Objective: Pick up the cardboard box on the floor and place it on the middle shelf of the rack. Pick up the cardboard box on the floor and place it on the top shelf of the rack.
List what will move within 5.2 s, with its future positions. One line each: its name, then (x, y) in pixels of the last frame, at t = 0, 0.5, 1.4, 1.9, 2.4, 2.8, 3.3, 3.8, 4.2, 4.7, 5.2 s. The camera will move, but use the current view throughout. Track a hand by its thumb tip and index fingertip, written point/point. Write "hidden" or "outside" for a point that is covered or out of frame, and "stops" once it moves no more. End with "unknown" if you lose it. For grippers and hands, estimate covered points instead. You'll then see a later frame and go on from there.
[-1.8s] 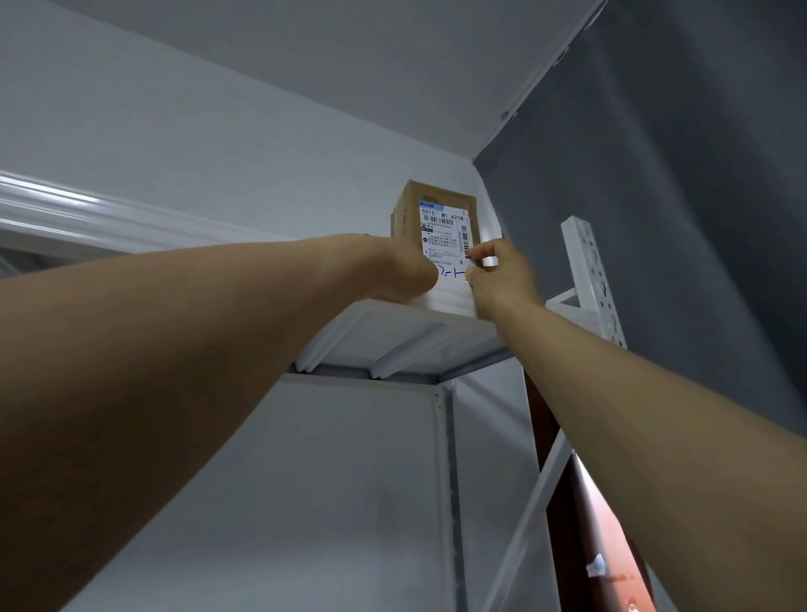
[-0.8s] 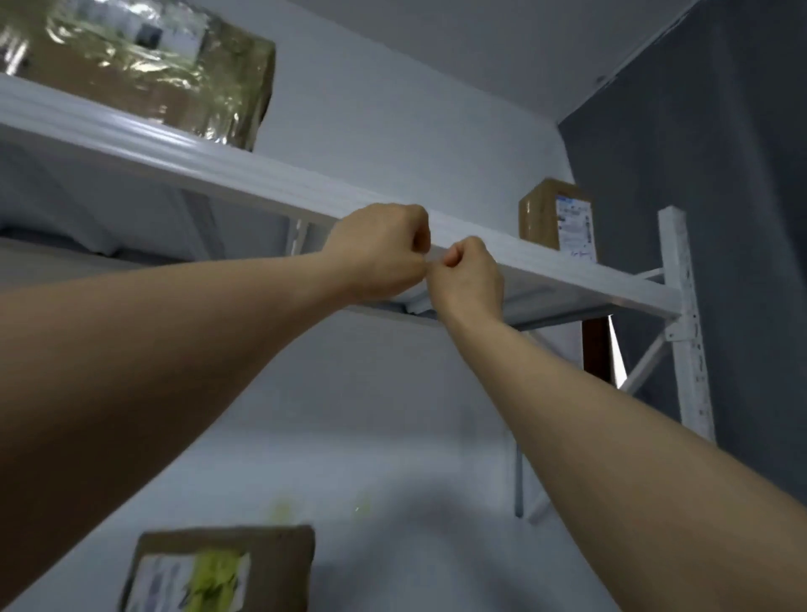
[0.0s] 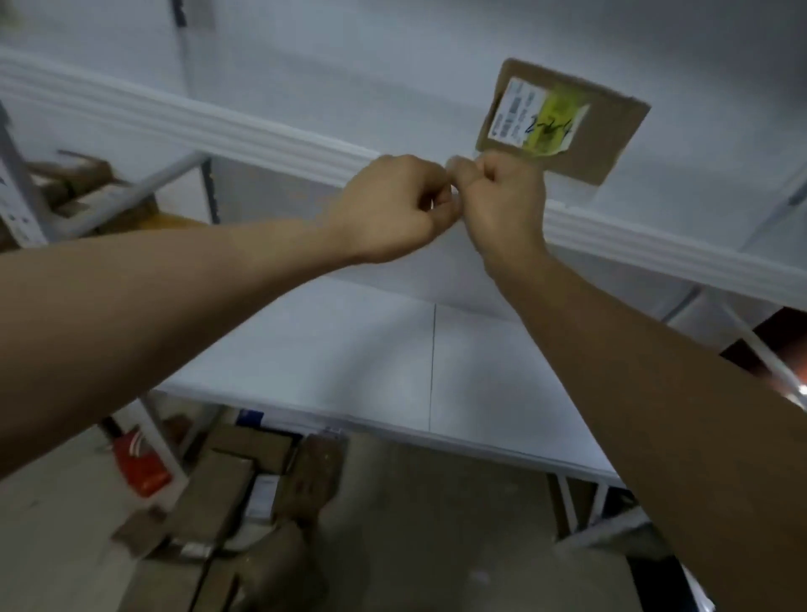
long cardboard box with green tape (2-1-4): hidden outside outside outside outside (176, 592) (64, 515) outside outside hidden hidden
left hand: (453, 203)/(431, 220) (322, 435)/(314, 446) (108, 529)/(106, 536) outside outside (143, 573)/(132, 593) (27, 478)/(86, 446) outside/(40, 163) outside/(18, 213) outside unknown
right hand: (454, 163)/(472, 194) (353, 428)/(367, 450) (180, 529)/(175, 535) (204, 603)/(203, 605) outside (229, 558)/(230, 563) (152, 464)/(207, 416) (34, 259)/(134, 256) (200, 159)/(198, 189) outside unknown

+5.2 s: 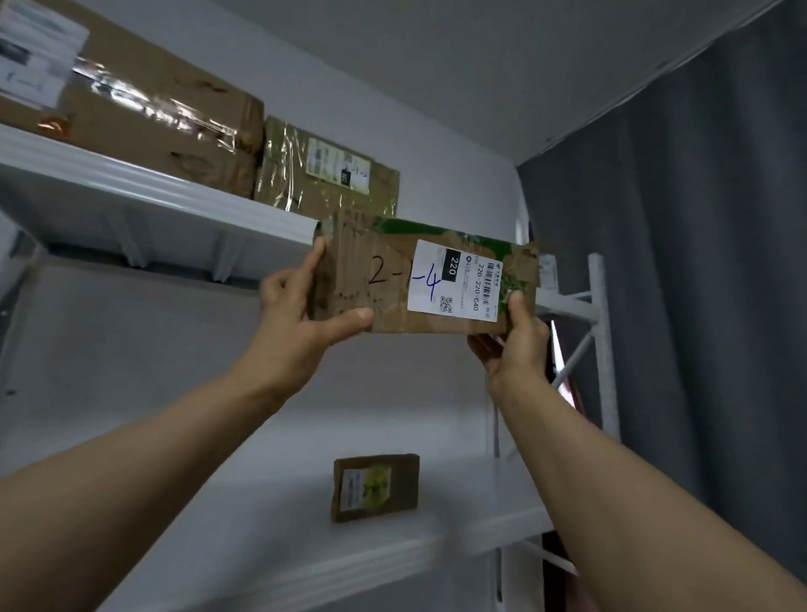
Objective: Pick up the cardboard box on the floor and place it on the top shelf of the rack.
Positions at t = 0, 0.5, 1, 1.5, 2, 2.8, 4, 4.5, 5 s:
long cardboard box with green tape (2-1-4): (426, 278) (522, 232) (504, 260) (514, 269) (519, 273) (518, 279) hidden hidden hidden
left hand: (369, 311)/(321, 233) (498, 244)/(474, 215) (461, 255)/(443, 246) (465, 270)/(458, 257) (473, 264)/(463, 263) (471, 286)/(459, 292) outside unknown
right hand: (510, 294)/(503, 303) (550, 261)/(548, 255) (526, 279)/(526, 276) (535, 281)/(529, 275) (519, 273)/(510, 270) (477, 270)/(479, 292) outside outside outside

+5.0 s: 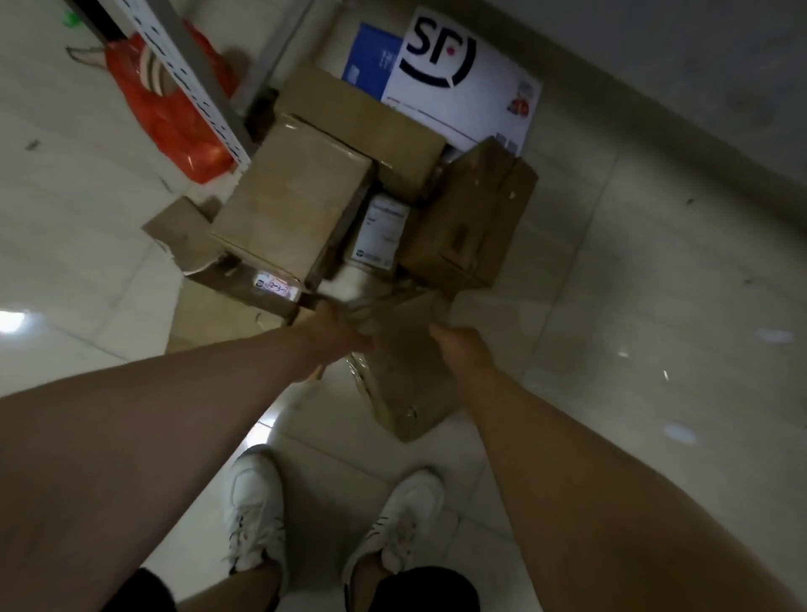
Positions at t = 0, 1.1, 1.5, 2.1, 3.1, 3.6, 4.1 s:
cardboard box wrapped in yellowish tape (2-2-1): (403, 363) (679, 482) hidden hidden hidden hidden hidden

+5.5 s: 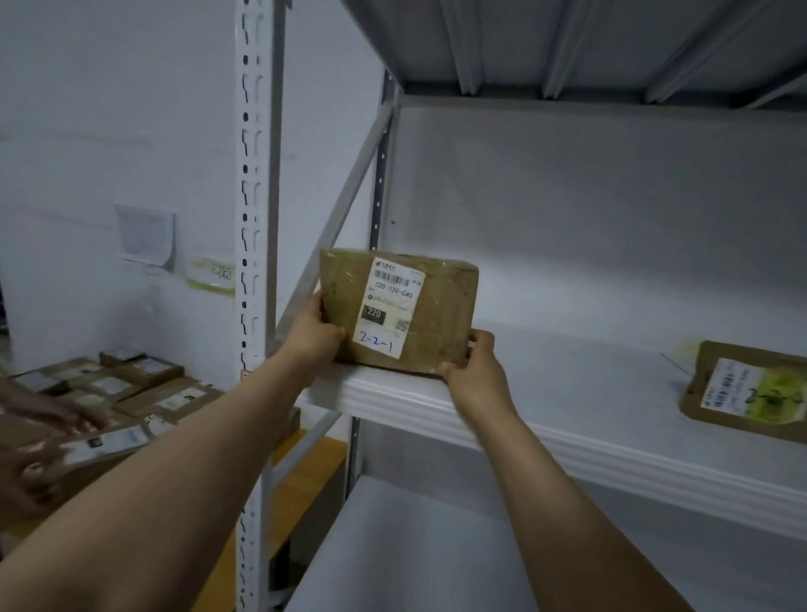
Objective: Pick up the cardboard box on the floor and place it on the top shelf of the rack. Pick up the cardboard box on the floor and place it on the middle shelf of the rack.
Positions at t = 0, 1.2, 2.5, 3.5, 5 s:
cardboard box wrapped in yellowish tape (2-2-1): (397, 312) (415, 304) stops
left hand: (339, 332)/(338, 295) (335, 408)/(337, 364) outside outside outside/(260, 533)
right hand: (448, 361)/(462, 336) (412, 403)/(415, 400) outside outside (245, 534)/(303, 480)

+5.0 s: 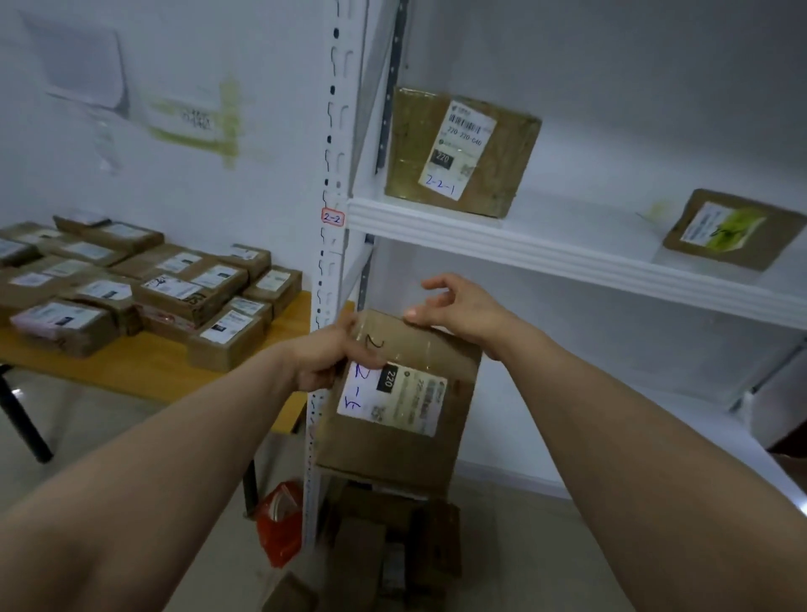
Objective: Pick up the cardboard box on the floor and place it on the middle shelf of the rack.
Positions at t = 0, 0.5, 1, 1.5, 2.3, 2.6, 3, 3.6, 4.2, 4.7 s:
flat square cardboard box (2-2-5): (400, 404) (440, 353) (477, 266) (583, 190) outside outside outside (798, 245) (786, 241) (795, 237)
left hand: (382, 373)/(383, 326) (385, 309)/(391, 321) (444, 253)/(461, 254) (590, 195)/(571, 164) outside outside outside outside outside/(791, 246) outside
right hand: (402, 313)/(419, 285) (462, 335)/(467, 301) (538, 203)/(573, 164) (675, 199)/(678, 188) outside outside outside outside outside outside

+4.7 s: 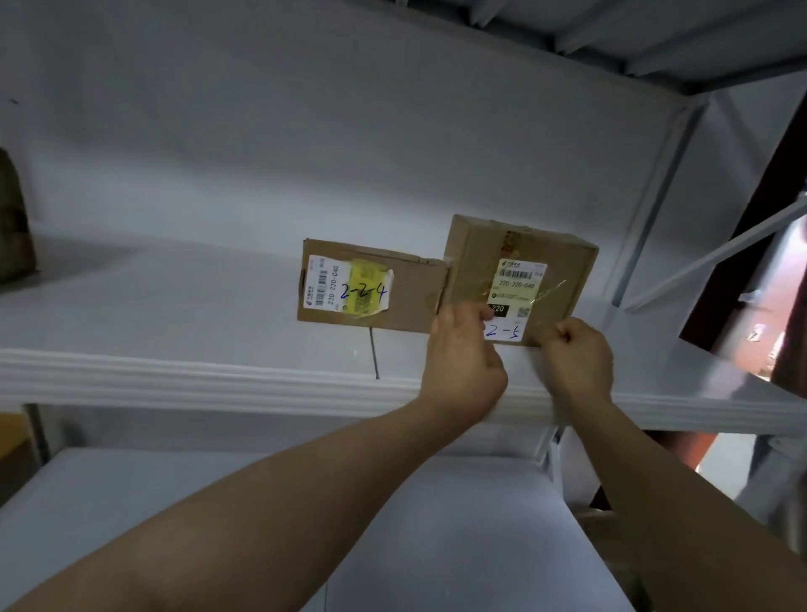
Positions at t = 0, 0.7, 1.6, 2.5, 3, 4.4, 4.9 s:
left hand: (481, 350)/(487, 317) outside outside outside outside outside outside/(269, 566)
right hand: (545, 326)/(545, 347) outside outside outside outside outside outside

